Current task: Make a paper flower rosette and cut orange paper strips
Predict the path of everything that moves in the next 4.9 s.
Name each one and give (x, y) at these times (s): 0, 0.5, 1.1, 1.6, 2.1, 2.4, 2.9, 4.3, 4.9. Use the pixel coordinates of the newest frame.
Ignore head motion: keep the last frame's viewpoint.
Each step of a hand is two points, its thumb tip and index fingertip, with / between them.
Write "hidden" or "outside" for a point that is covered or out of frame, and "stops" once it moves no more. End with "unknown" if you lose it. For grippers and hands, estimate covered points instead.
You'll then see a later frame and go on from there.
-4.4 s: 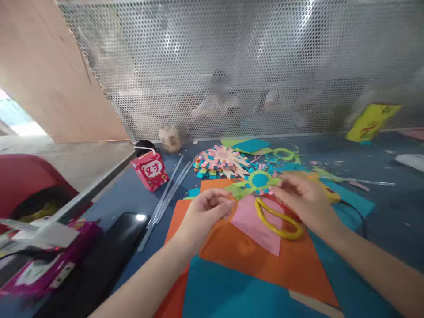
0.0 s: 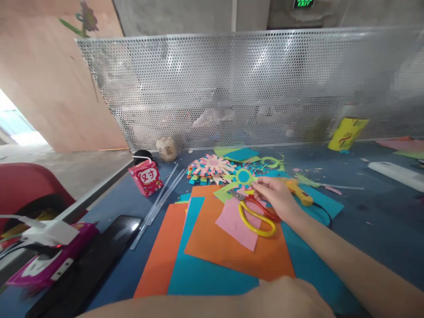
green and blue paper rosette: (243, 177) (240, 180) (237, 186) (231, 201) (227, 206) (227, 206) (226, 206) (224, 208) (230, 198)
right hand: (250, 183)/(252, 188) (248, 187)/(250, 190) (248, 190)/(244, 188) (242, 200)/(237, 201) (241, 205)/(237, 209) (242, 205)/(239, 207) (243, 206)/(239, 206) (239, 207)/(241, 214) (242, 199)/(242, 200)

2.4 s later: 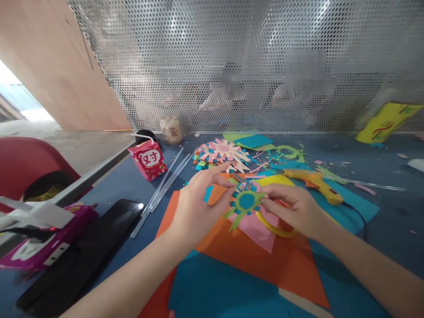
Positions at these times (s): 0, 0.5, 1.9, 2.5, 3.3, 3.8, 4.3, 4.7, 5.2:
green and blue paper rosette: (246, 201) (245, 202) (243, 204) (249, 191) (229, 190) (220, 196) stops
yellow hot glue gun: (316, 181) (316, 181) (316, 181) (316, 181) (316, 181) (313, 167) (310, 152) (295, 155) (288, 168)
left hand: (228, 188)/(231, 166) (227, 191)/(230, 163) (225, 190)/(239, 176) (215, 180)/(223, 171) (224, 193)/(218, 179) (252, 222)/(250, 193) (242, 215)/(249, 206) (228, 197)/(236, 190) (229, 185)/(229, 180)
right hand: (260, 199)/(255, 202) (260, 201)/(254, 199) (257, 202)/(258, 210) (261, 193)/(259, 193) (281, 175)/(279, 174) unknown

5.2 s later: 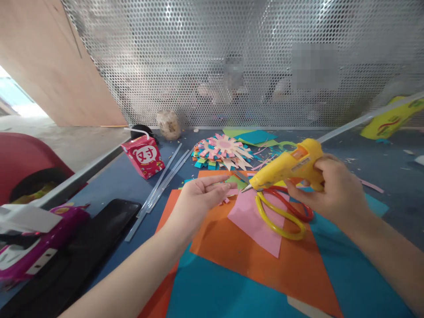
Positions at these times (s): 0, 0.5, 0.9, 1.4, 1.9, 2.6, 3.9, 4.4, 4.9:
green and blue paper rosette: (225, 198) (225, 198) (225, 198) (225, 198) (225, 198) (225, 198) (225, 198) (225, 198) (209, 194)
yellow hot glue gun: (295, 165) (293, 168) (295, 168) (293, 171) (287, 175) (285, 175) (322, 173) (335, 186) (335, 186)
small pink paper strip: (232, 192) hidden hidden hidden (227, 194) (225, 194) (220, 175) hidden hidden
left hand: (232, 184)/(232, 178) (226, 188)/(223, 197) (223, 194)/(232, 203) (224, 186)/(223, 200) (225, 185)/(224, 202) (225, 186)/(231, 201) (221, 176)/(224, 183) (204, 166)/(211, 171) (199, 165)/(206, 171)
right hand: (284, 181)/(309, 181) (288, 181)/(310, 181) (286, 178)/(309, 178) (286, 183)/(303, 182) (287, 187)/(299, 186) (289, 188)/(296, 186) (317, 174)/(322, 181) (248, 186)/(252, 188) (217, 200)/(222, 182)

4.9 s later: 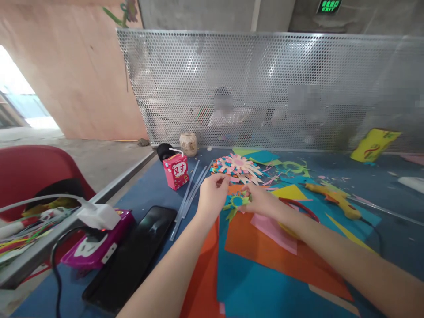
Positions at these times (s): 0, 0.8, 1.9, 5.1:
green and blue paper rosette: (237, 201) (238, 210) (251, 201) hidden
left hand: (229, 177)/(233, 183) (226, 174)/(230, 180) (230, 175)/(232, 179) (262, 192)/(263, 191)
right hand: (239, 209)/(241, 193) (248, 205)/(244, 192) (253, 207)/(254, 198) unknown

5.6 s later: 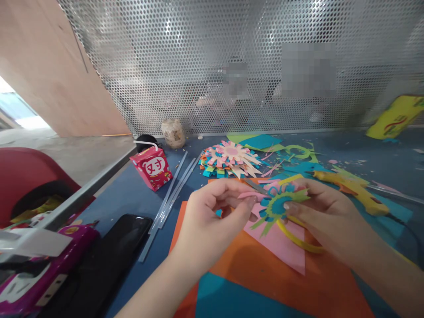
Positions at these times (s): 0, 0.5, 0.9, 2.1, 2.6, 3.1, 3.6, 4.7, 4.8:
green and blue paper rosette: hidden (279, 206) (286, 198) hidden (277, 228) (277, 230) (268, 204) (270, 208) (270, 208)
small pink paper strip: (250, 196) (252, 195) (256, 202) (257, 228) (260, 232) (262, 232) (245, 188) (244, 194) (244, 194)
left hand: (256, 197)/(258, 198) (257, 199)/(257, 201) (243, 178)/(249, 199) (261, 213)/(243, 227) (264, 227)/(252, 230) (271, 231)/(254, 230) (240, 190)/(242, 184) (259, 201)/(251, 189) (259, 200)/(250, 190)

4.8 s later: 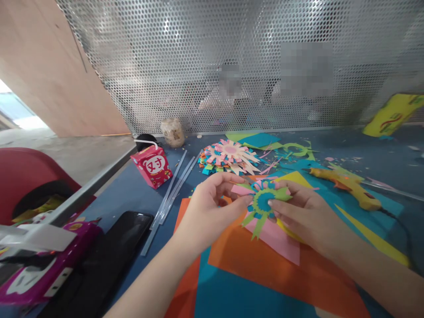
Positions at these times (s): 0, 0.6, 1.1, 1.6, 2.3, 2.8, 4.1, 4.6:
green and blue paper rosette: (266, 202) (268, 193) (271, 218) (270, 220) (270, 219) (263, 201) (263, 206) (263, 206)
small pink paper strip: (241, 190) (238, 180) (251, 215) hidden hidden (237, 187) (237, 192) (237, 192)
left hand: (255, 195)/(247, 186) (246, 188)/(244, 182) (253, 195)/(258, 191) (258, 222)/(256, 195) (258, 222)/(256, 194) (241, 183)/(237, 176) (256, 202)/(248, 183) (255, 201)/(249, 181)
right hand: (268, 201)/(276, 196) (285, 201)/(286, 204) (295, 236)/(281, 242) (291, 239)/(281, 247) (290, 242)/(278, 249) (268, 202)/(276, 200) (263, 206)/(278, 205) (264, 208)/(277, 204)

